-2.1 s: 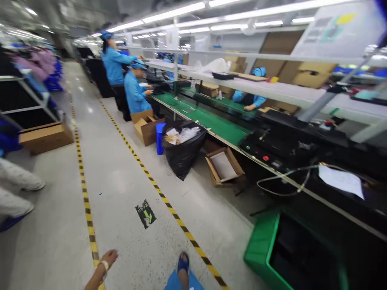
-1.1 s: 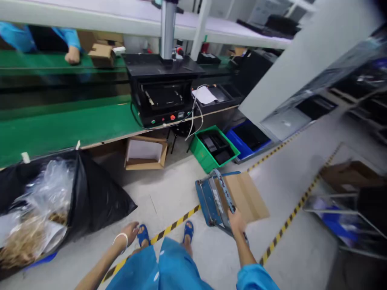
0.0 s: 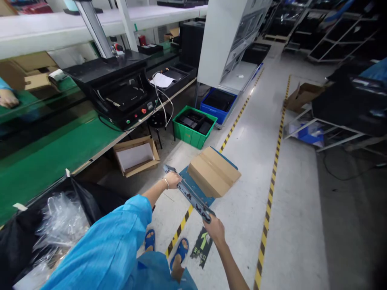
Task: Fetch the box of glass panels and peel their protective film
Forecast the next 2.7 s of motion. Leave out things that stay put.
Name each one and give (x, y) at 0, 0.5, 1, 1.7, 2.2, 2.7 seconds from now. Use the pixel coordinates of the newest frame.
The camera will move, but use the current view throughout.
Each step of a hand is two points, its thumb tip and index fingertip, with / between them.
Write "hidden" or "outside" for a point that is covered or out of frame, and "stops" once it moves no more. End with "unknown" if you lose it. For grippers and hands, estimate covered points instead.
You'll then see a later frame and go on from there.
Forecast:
blue platform trolley: (198, 187) (170, 183) (153, 199) (152, 204) (129, 201) (136, 206)
cardboard box of glass panels: (213, 172) (190, 173) (171, 180) (166, 185) (150, 184) (155, 185)
left hand: (181, 186)/(178, 183) (150, 173)/(150, 171) (123, 197)/(124, 197) (102, 209)/(106, 210) (94, 189)/(96, 186) (92, 195)/(102, 190)
right hand: (206, 219)/(205, 220) (161, 210)/(162, 212) (146, 240)/(146, 242) (135, 250)/(135, 250) (107, 238)/(109, 233) unknown

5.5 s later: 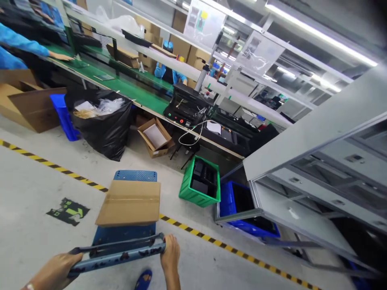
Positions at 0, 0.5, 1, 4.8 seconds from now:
blue platform trolley: (126, 231) (162, 201) (174, 178) (185, 201)
cardboard box of glass panels: (130, 203) (145, 192) (149, 180) (152, 159)
left hand: (76, 266)/(82, 265) (146, 235)/(148, 232) (174, 196)/(172, 195) (75, 89)/(76, 89)
right hand: (168, 242)/(162, 241) (194, 195)/(191, 196) (196, 164)/(192, 164) (100, 123)/(100, 130)

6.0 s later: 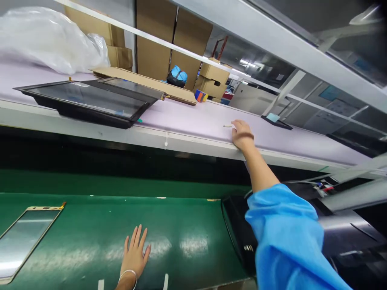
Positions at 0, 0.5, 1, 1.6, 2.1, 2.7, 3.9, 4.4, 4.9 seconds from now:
small cream-handled knife: (230, 126) (231, 133) outside hidden outside hidden outside outside outside
left hand: (147, 245)/(147, 230) (148, 244)/(147, 229) (157, 241)/(151, 227) outside outside outside outside outside outside
right hand: (234, 131)/(231, 124) (229, 132)/(232, 132) outside unknown

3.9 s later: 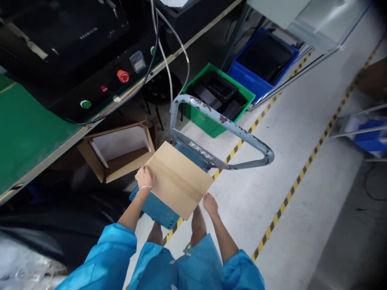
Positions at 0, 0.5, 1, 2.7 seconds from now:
cardboard box of glass panels: (175, 180) (175, 184) (180, 185) (182, 185)
left hand: (151, 175)/(147, 167) (150, 168)/(145, 167) (150, 166)/(147, 166) (149, 170)/(149, 170)

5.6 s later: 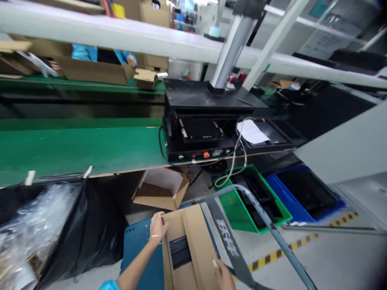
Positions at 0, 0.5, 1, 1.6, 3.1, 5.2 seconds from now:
cardboard box of glass panels: (189, 250) (180, 253) (175, 257) (187, 252) (189, 255) (191, 252)
small cream-handled knife: (215, 263) (148, 142) stops
left hand: (167, 219)/(167, 214) (160, 274)/(164, 252) (143, 265)/(139, 243) (162, 247)/(170, 231) (172, 196)/(171, 189) (188, 224)/(186, 213)
right hand: (203, 250)/(205, 253) (169, 187)/(172, 183) (195, 264)/(202, 250) (231, 250)/(234, 258) outside unknown

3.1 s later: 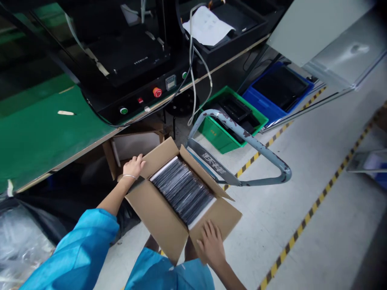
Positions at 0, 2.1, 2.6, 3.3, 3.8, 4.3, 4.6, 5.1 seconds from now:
left hand: (145, 162)/(141, 155) (176, 174)/(172, 167) (177, 171)/(173, 169) (177, 174)/(173, 170) (177, 173)/(173, 169) (174, 177)/(172, 168) (176, 176)/(173, 168) (171, 178)/(169, 170)

